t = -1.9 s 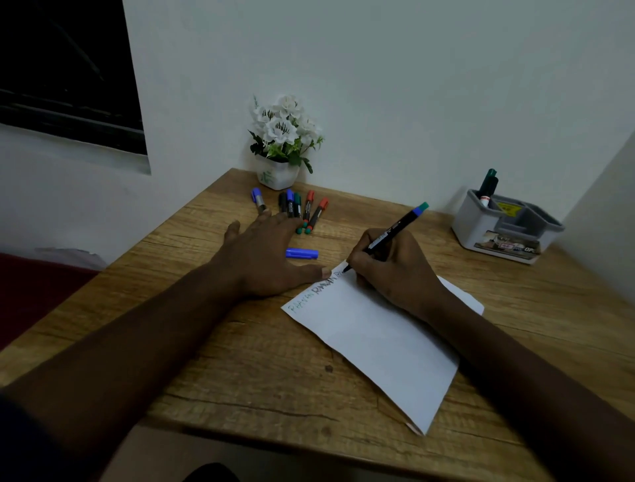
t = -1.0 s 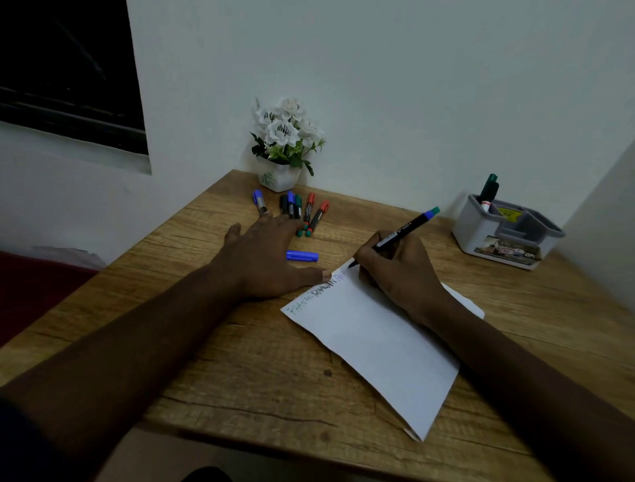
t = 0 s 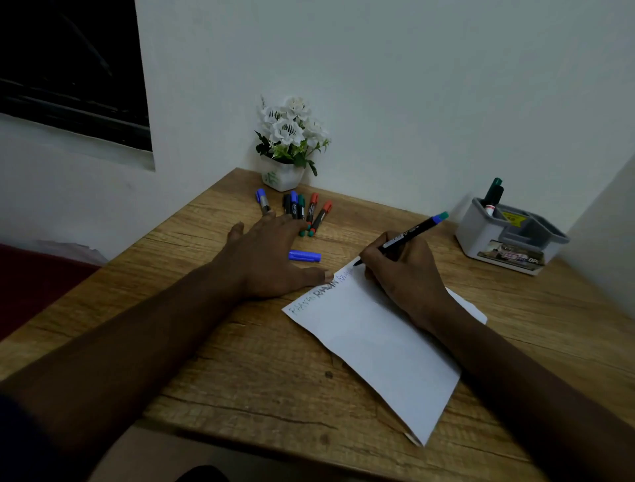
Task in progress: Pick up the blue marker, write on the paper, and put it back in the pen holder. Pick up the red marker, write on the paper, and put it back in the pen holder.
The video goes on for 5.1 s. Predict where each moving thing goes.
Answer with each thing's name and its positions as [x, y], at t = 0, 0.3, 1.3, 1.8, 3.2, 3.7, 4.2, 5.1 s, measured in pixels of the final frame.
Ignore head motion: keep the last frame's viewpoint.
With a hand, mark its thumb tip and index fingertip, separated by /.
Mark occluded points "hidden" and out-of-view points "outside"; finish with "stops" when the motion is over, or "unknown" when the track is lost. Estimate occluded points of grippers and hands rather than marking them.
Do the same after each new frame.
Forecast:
black marker with blue band: [401, 240] [397, 239] [396, 243] [392, 245] [389, 238] [451, 192] [553, 187] [499, 201]
blue marker cap: [305, 256] [305, 256] [305, 234] [312, 238] [327, 239] [424, 169] [583, 165] [503, 195]
white sheet of paper: [387, 347] [387, 347] [387, 347] [387, 347] [387, 347] [391, 332] [402, 330] [403, 335]
left hand: [332, 272]/[309, 219] [332, 271]/[309, 220] [313, 237]/[318, 229] [319, 242]/[325, 236] [328, 240]/[334, 236] [349, 293]/[341, 259] [360, 281]/[372, 264] [356, 285]/[371, 259]
right hand: [367, 253]/[365, 260] [363, 252]/[365, 261] [372, 234]/[362, 237] [364, 240]/[355, 238] [349, 236]/[352, 241] [461, 175]/[422, 169] [543, 189]/[607, 140] [426, 195]/[418, 182]

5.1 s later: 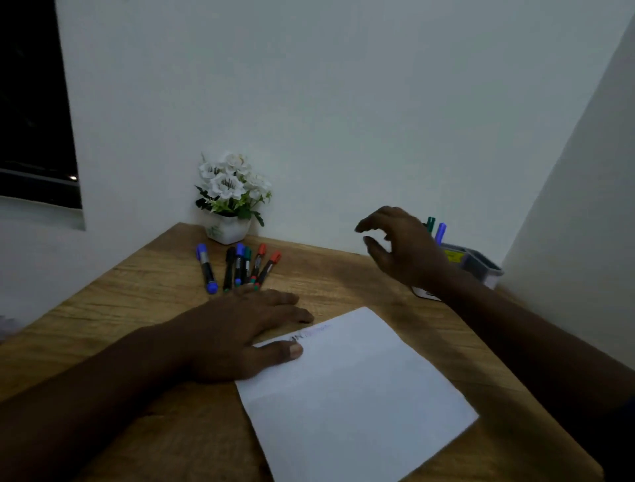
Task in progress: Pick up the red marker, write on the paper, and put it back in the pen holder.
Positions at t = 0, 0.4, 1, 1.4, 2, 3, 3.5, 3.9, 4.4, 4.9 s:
black marker with red band: [267, 270] [262, 271] [367, 230] [337, 292] [345, 291] [340, 303] [334, 289] [338, 282] stops
red marker cap: [275, 258] [298, 258] [340, 258] [291, 295] [284, 300] [265, 308] stops
white sheet of paper: [352, 400] [352, 400] [352, 400] [352, 400] [352, 400] [323, 400] [321, 403] [317, 397] stops
left hand: [300, 345]/[317, 312] [300, 345]/[315, 308] [300, 342]/[311, 304] [297, 301]/[300, 281] [289, 295]/[307, 280] [287, 332]/[270, 273] [283, 336]/[293, 293] stops
right hand: [367, 240]/[359, 228] [281, 265]/[263, 257] [355, 239]/[359, 229] [315, 278]/[310, 292] [326, 278]/[324, 292] [329, 287]/[312, 298] [316, 305]/[316, 311] [318, 303]/[321, 310] [318, 303]/[323, 311] [322, 300]/[325, 309]

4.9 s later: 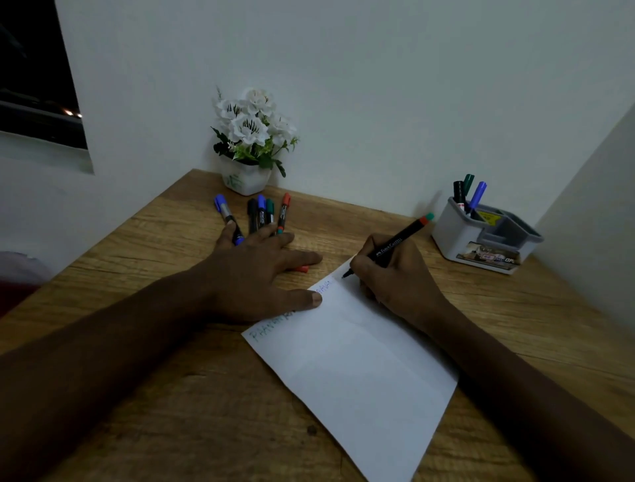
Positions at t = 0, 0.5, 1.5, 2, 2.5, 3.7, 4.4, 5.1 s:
black marker with red band: [388, 245] [390, 245] [392, 242] [397, 242] [393, 242] [387, 263] [386, 262] [490, 187]
red marker cap: [302, 268] [302, 268] [302, 268] [302, 268] [302, 268] [307, 249] [324, 262] [490, 166]
left hand: [320, 296]/[324, 252] [318, 294]/[323, 252] [319, 294]/[323, 254] [318, 293]/[323, 254] [317, 291]/[321, 252] [313, 253]/[327, 240] [339, 267]/[347, 246] [330, 289]/[327, 264]
right hand: [355, 261]/[358, 270] [356, 258]/[360, 266] [360, 257]/[363, 265] [365, 255]/[365, 261] [364, 255]/[364, 260] [356, 254]/[350, 253] [354, 251]/[350, 259] [489, 198]/[528, 153]

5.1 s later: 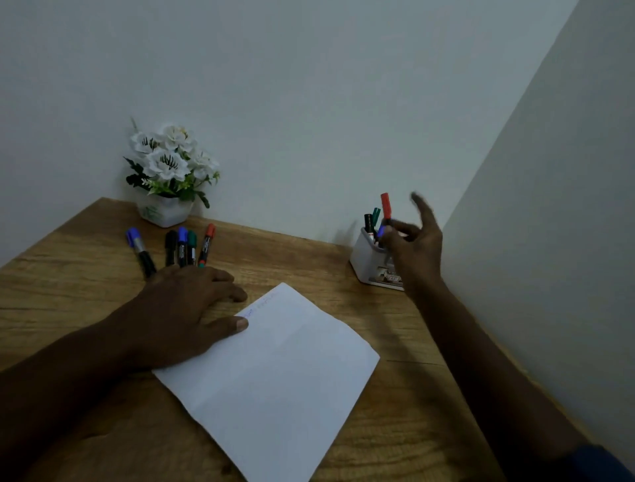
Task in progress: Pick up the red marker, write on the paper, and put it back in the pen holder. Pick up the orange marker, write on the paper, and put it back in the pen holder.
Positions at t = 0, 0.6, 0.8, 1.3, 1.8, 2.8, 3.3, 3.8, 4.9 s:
black marker with red band: [387, 223] [399, 215] [382, 230] stops
red marker cap: [386, 206] [412, 196] [384, 222] stops
black marker with orange band: [206, 245] [206, 245] [206, 245] [206, 245] [223, 259] [266, 292] [263, 291] [288, 309] [276, 329]
orange marker cap: [210, 231] [210, 231] [210, 231] [210, 231] [219, 246] [243, 287] [237, 283] [218, 298] [212, 298]
left hand: [248, 324]/[250, 297] [243, 315]/[252, 293] [245, 319]/[253, 294] [244, 318]/[250, 289] [245, 315]/[249, 287] [244, 293]/[255, 266] [233, 289]/[243, 270] [219, 298]/[213, 284] [226, 318]/[187, 249]
right hand: [387, 231]/[413, 196] [392, 223]/[421, 181] [371, 237]/[379, 217] [269, 221]/[266, 213] [201, 235]/[217, 219] [251, 299]/[244, 282] [256, 293]/[245, 271] [250, 319]/[252, 293] [225, 322]/[212, 339]

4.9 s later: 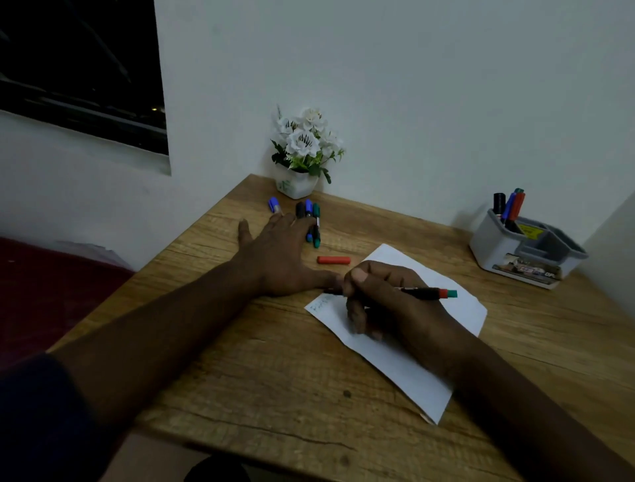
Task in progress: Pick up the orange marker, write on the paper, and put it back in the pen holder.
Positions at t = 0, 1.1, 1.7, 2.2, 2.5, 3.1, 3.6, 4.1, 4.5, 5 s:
black marker with orange band: [394, 292] [377, 277] [377, 279] [387, 274] [383, 280] [384, 278] [388, 277] [392, 273] [393, 271] [415, 267]
left hand: [348, 276]/[315, 217] [343, 275]/[317, 220] [344, 277]/[318, 222] [344, 278]/[318, 223] [344, 277]/[318, 223] [344, 278]/[318, 223] [344, 277]/[318, 223] [343, 277]/[318, 223] [344, 277]/[319, 225] [345, 261]/[339, 232]
right hand: [351, 275]/[339, 289] [337, 304]/[333, 309] [338, 306]/[335, 310] [343, 301]/[341, 306] [342, 305]/[339, 309] [344, 304]/[341, 307] [344, 301]/[343, 306] [348, 297]/[344, 301] [348, 297]/[346, 301] [385, 259]/[358, 260]

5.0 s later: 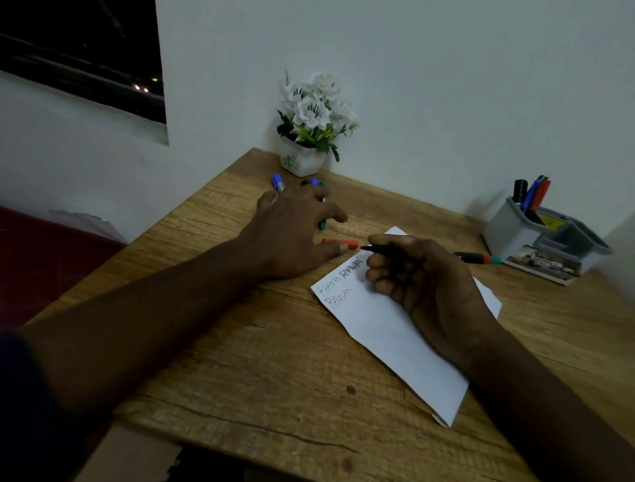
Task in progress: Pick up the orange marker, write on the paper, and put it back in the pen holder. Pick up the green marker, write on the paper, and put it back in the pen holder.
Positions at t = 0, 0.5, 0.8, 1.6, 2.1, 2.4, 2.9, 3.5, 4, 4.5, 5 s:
black marker with orange band: [432, 254] [457, 246] [453, 247] [433, 247] [436, 240] [495, 217] [595, 180] [546, 204] stops
orange marker cap: [341, 244] [355, 217] [361, 217] [373, 237] [376, 232] [480, 193] [630, 152] [551, 196] stops
green-capped marker: [322, 204] [322, 204] [322, 204] [322, 204] [322, 204] [322, 204] [322, 204] [322, 204] [328, 199] [369, 173] [390, 239]
left hand: [353, 244]/[348, 213] [355, 220]/[365, 209] [362, 220]/[371, 206] [371, 237]/[383, 230] [374, 241]/[378, 227] [371, 275]/[367, 248] [372, 275]/[374, 250] [374, 274]/[376, 247] [369, 275]/[371, 238] [369, 268]/[366, 243] [359, 229]/[366, 210]
right hand: [399, 245]/[368, 244] [419, 231]/[412, 228] [417, 232]/[408, 229] [402, 232]/[398, 243] [408, 222]/[398, 231] [542, 188]/[467, 186] [586, 176]/outside [547, 185]/[564, 151] [319, 186]/[334, 185] [349, 157]/[351, 156] [377, 233]/[362, 217]

